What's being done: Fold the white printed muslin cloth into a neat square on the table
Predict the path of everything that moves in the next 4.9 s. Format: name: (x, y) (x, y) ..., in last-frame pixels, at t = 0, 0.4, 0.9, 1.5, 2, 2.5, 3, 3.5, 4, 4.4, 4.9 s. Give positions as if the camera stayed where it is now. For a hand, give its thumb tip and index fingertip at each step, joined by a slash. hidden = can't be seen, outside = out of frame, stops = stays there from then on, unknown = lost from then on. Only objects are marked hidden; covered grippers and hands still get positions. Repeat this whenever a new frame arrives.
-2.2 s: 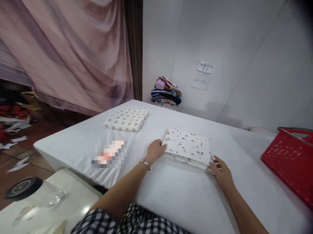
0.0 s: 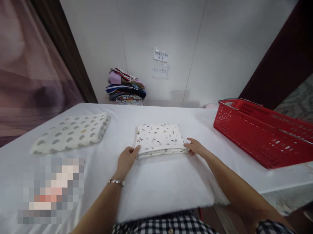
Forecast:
white printed muslin cloth: (160, 140) (162, 140) (164, 143) (165, 143) stops
left hand: (139, 146)/(135, 154) (142, 150)/(137, 155) (146, 147)/(142, 153) (139, 136)/(139, 133) (141, 135)/(143, 129) (139, 131)/(143, 128) (140, 132)/(144, 130) stops
right hand: (183, 144)/(186, 138) (185, 142)/(187, 135) (178, 140)/(177, 132) (169, 145)/(169, 138) (169, 145)/(169, 138) (169, 145)/(168, 138) (144, 161)/(142, 145) (148, 156)/(144, 151) (150, 155)/(146, 153) (147, 164)/(144, 156) (146, 162)/(146, 160)

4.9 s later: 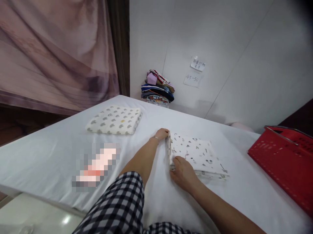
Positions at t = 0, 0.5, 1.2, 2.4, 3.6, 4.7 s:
left hand: (167, 135)/(171, 134) (168, 136)/(171, 134) (167, 135)/(170, 133) (186, 168)/(188, 158) (182, 168)/(187, 165) (182, 171)/(187, 168)
right hand: (174, 169)/(173, 167) (181, 168)/(181, 170) (177, 171)/(176, 171) (216, 177)/(211, 169) (223, 172)/(226, 177) (189, 147)/(191, 140)

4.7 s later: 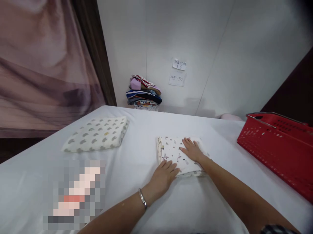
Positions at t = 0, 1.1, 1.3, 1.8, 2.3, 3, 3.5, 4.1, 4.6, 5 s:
white printed muslin cloth: (181, 155) (186, 154) (186, 154) (185, 161) (184, 158) (185, 157) (186, 157) (189, 157) stops
left hand: (175, 175)/(180, 171) (154, 158)/(163, 151) (155, 157)/(164, 151) (165, 160)/(166, 161) (168, 166)/(172, 165) (166, 163)/(169, 162) (162, 156)/(163, 156) (164, 145)/(162, 152) (159, 145)/(154, 138) (171, 152)/(172, 148)
right hand: (180, 148)/(182, 140) (187, 138)/(192, 138) (193, 141)/(196, 145) (195, 149)/(199, 152) (178, 163)/(180, 167) (177, 168)/(175, 164) (176, 168)/(175, 166) (177, 167)/(176, 167) (177, 173)/(175, 168) (181, 186)/(178, 179)

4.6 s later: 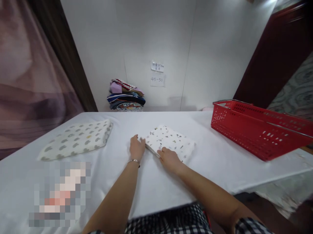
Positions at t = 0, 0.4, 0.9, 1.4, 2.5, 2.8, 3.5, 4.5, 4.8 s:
left hand: (144, 138)/(138, 134) (155, 143)/(156, 140) (154, 143)/(156, 140) (155, 143)/(156, 140) (155, 144)/(157, 141) (155, 144)/(156, 140) (150, 141)/(145, 137) (160, 145)/(162, 142) (159, 143)/(162, 143)
right hand: (161, 158)/(159, 155) (164, 167)/(162, 163) (198, 146)/(197, 140) (197, 145)/(192, 141) (175, 136)/(177, 130) (170, 142)/(171, 137) (176, 130)/(178, 126) (180, 147)/(177, 148) (180, 150)/(177, 150)

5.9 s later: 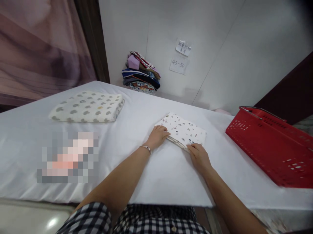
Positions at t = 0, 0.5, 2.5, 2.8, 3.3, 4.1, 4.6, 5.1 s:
white printed muslin cloth: (181, 131) (183, 134) hidden (187, 135) (185, 131) (187, 129) stops
left hand: (168, 136)/(171, 136) (167, 134)/(169, 134) (168, 138)/(169, 141) (168, 138)/(169, 140) (165, 134)/(167, 134) (164, 127)/(165, 124) (161, 126)/(164, 124) (171, 133)/(171, 135)
right hand: (190, 150)/(186, 146) (201, 148)/(200, 146) unknown

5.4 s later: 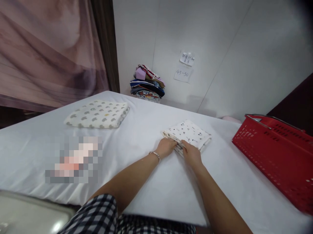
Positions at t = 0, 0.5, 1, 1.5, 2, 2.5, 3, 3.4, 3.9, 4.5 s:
left hand: (176, 145)/(176, 147) (176, 146)/(175, 148) (178, 145)/(177, 147) (178, 145)/(177, 147) (177, 145)/(177, 147) (166, 136)/(167, 138) (166, 135)/(167, 137) (164, 134)/(165, 137) (165, 135)/(164, 136) (162, 133)/(166, 129)

